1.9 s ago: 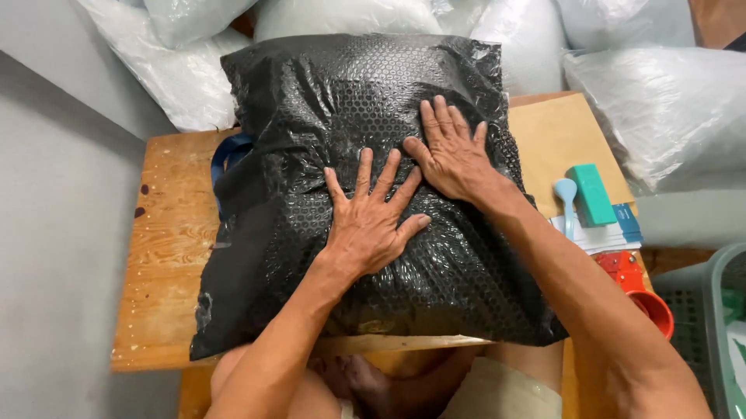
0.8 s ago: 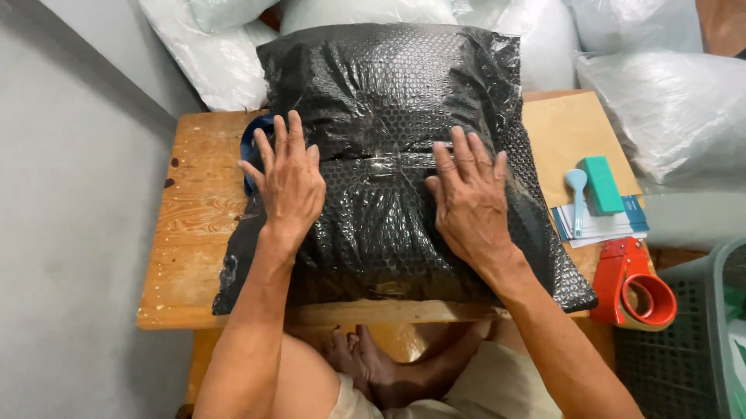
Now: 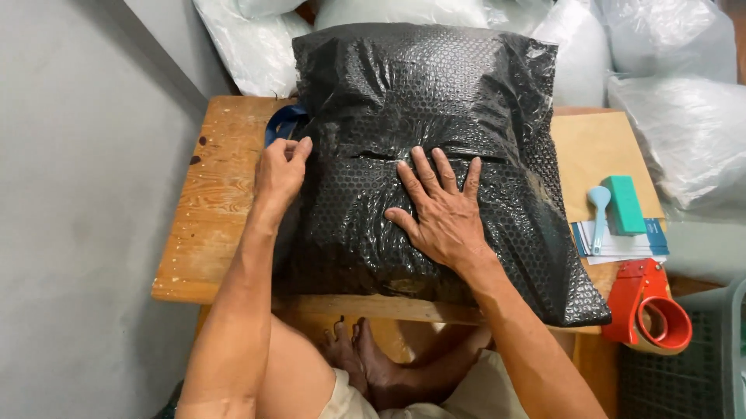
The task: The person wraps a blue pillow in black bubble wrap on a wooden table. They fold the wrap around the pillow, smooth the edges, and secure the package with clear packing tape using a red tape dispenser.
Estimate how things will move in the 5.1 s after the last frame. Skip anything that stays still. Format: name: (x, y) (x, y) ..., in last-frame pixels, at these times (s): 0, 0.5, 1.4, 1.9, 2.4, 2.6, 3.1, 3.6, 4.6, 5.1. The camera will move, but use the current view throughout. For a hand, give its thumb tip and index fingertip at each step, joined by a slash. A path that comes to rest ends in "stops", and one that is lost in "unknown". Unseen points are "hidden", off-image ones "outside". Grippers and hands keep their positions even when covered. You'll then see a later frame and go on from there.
black bubble-wrapped pillow: (422, 169) (417, 168) (420, 170) (406, 171) (409, 172) (414, 168) (415, 167) (414, 162) (416, 161) (424, 160)
left hand: (315, 146)/(301, 147) (307, 158)/(291, 147) (437, 209)/(437, 161) (498, 198)/(492, 158) (498, 202)/(497, 165) (500, 200)/(497, 166) (501, 200)/(498, 167) (519, 184)/(512, 156) (531, 181)/(528, 154) (420, 149)/(403, 104)
right hand: (386, 214)/(403, 167) (383, 220)/(396, 172) (429, 217)/(456, 164) (533, 152)/(530, 164) (551, 156)/(554, 156) (559, 151)/(562, 151) (598, 157)/(610, 149) (587, 184)/(605, 153) (590, 175)/(600, 166) (585, 179)/(593, 168)

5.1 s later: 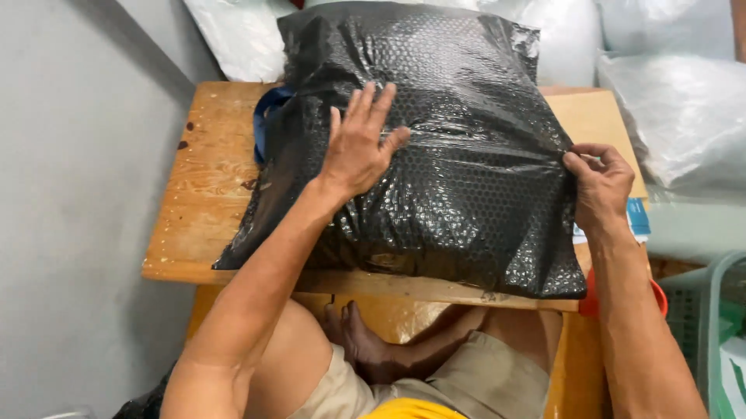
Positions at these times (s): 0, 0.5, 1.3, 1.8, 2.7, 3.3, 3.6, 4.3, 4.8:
black bubble-wrapped pillow: (417, 149) (426, 147) (417, 146) (411, 145) (397, 143) (407, 142) (412, 156) stops
red tape dispenser: (624, 297) (624, 297) (624, 297) (624, 297) (624, 297) (624, 297) (645, 284) (520, 384) (451, 389)
left hand: (402, 130)/(386, 85) (249, 137)/(252, 149) (239, 141)/(241, 134) (245, 150)/(245, 144) (237, 148)/(225, 146) (256, 151)/(249, 145) (241, 120)/(236, 128) (462, 312)/(481, 317) (439, 336)/(440, 317)
right hand: (571, 158)/(579, 148) (577, 160)/(587, 151) (583, 158)/(595, 146) (575, 158)/(584, 149) (565, 161)/(573, 154) (635, 208)/(639, 202) (605, 295)/(656, 281) outside/(534, 388) outside/(463, 396)

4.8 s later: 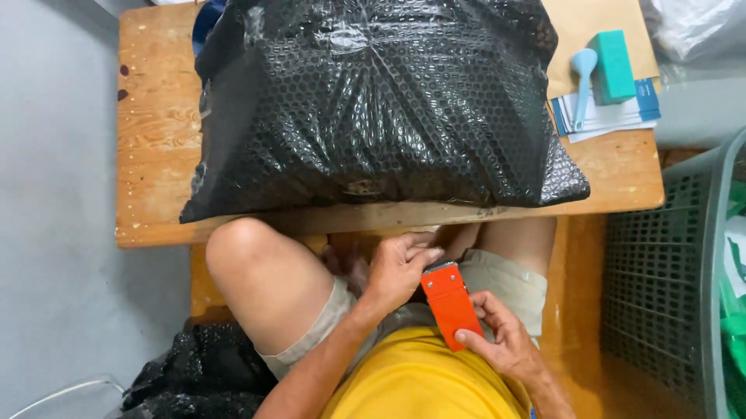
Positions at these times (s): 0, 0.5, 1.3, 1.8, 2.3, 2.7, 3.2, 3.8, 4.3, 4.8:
black bubble-wrapped pillow: (373, 76) (373, 76) (373, 76) (373, 76) (373, 76) (373, 76) (373, 76) (373, 76) (394, 50) (387, 44)
red tape dispenser: (450, 305) (442, 296) (459, 325) (586, 266) (658, 184) (648, 167) stops
piece of clear tape: hidden (423, 231) (452, 269) (472, 237) (499, 193) (517, 218) (545, 232) (596, 224) (350, 76) (287, 48)
left hand: (431, 256)/(431, 239) (419, 250)/(419, 225) (465, 303)/(477, 282) (489, 289)/(479, 231) (418, 202)/(452, 149) (475, 276)/(489, 192) (529, 315)/(524, 216) (239, 79)/(226, 60) (208, 73)/(218, 89) (217, 64)/(204, 71)
right hand: (462, 339)/(462, 309) (433, 317)/(439, 309) (448, 320)/(450, 323) (570, 276)/(590, 273) (626, 188)/(676, 183) (511, 239)/(513, 221) (533, 254)/(536, 255) (606, 238)/(622, 229) (367, 95)/(375, 63) (307, 41)/outside

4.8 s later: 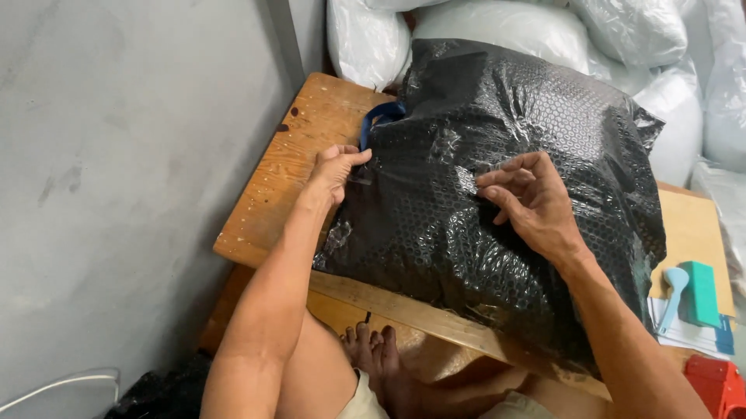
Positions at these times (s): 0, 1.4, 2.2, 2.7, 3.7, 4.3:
piece of clear tape: (471, 183) (427, 112) (433, 108) (503, 130) (500, 128) (462, 101)
left hand: (376, 151)/(359, 148) (378, 153)/(370, 127) (379, 145)/(363, 142) (370, 137)/(352, 127) (365, 129)/(351, 123) (353, 140)/(355, 122)
right hand: (492, 188)/(509, 162) (432, 154)/(446, 106) (433, 147)/(456, 103) (494, 157)/(524, 125) (497, 144)/(517, 125) (473, 112)/(480, 102)

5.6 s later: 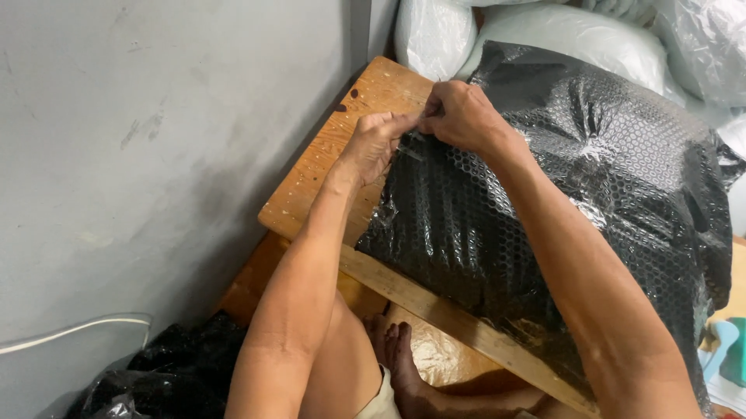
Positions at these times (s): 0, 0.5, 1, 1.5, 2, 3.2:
left hand: (416, 118)/(418, 122) (419, 135)/(402, 117) (411, 134)/(399, 116) (425, 119)/(406, 119) (435, 125)/(413, 117) (426, 145)/(402, 117)
right hand: (424, 125)/(429, 117) (426, 131)/(447, 79) (414, 152)/(430, 112) (501, 206)/(532, 154) (498, 215)/(525, 165) (501, 217)/(528, 166)

